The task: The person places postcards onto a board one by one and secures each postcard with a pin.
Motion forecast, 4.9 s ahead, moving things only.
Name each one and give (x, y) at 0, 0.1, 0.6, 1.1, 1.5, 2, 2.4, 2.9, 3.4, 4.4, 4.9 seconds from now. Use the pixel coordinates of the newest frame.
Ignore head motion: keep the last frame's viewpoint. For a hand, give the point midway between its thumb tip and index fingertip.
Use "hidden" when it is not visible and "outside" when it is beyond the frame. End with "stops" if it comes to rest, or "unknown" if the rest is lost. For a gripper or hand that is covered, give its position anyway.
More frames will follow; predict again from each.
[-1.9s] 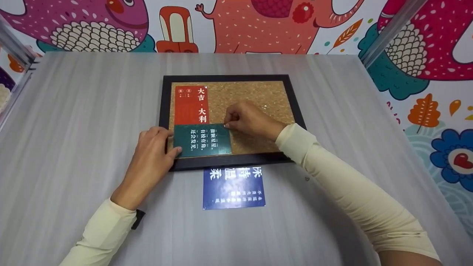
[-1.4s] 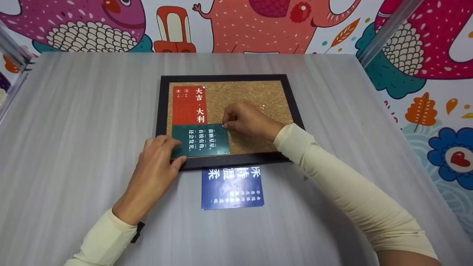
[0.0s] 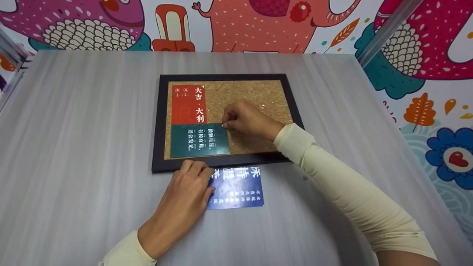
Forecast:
blue postcard with white characters: (232, 187) (232, 187) (233, 188) (232, 193) (230, 196) (226, 196) (219, 190) (209, 173) (201, 159) (183, 131) (186, 121)
left hand: (213, 184) (215, 186) (218, 196) (216, 199) (213, 203) (203, 186) (199, 179) (187, 170) (177, 161) (159, 141) (164, 130)

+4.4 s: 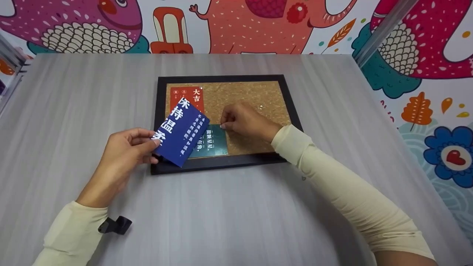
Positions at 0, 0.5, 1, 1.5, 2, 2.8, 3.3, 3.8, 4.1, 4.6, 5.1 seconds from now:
blue postcard with white characters: (181, 133) (184, 123) (187, 116) (194, 108) (199, 102) (208, 95) (217, 94) (221, 96) (225, 100) (230, 101) (231, 100)
left hand: (158, 143) (162, 132) (166, 125) (173, 118) (180, 111) (188, 102) (196, 97) (201, 96) (204, 94) (211, 92) (211, 94)

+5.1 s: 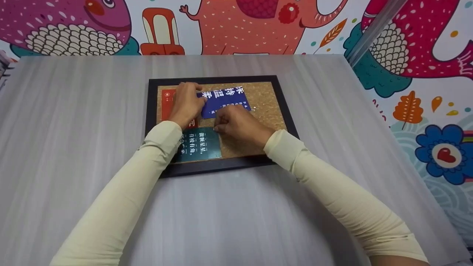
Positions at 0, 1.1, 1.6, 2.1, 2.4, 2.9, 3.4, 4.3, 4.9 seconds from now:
small metal thumbtack: hidden hidden (298, 179) (298, 179) (298, 179) (298, 179) (298, 179) (298, 180) (291, 171)
left hand: (203, 96) (207, 115) stops
right hand: (214, 132) (216, 131) (229, 131) (245, 139) (253, 145) (268, 156) (283, 165) (298, 186) (292, 176)

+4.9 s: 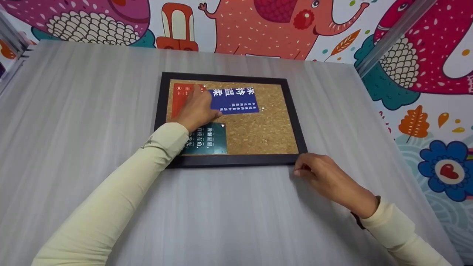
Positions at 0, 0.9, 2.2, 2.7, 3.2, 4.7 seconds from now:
small metal thumbtack: (295, 173) (287, 143) (278, 117) (274, 106) (269, 99) (255, 92)
right hand: (295, 178) (286, 148) (279, 121) (275, 109) (269, 102) (257, 96)

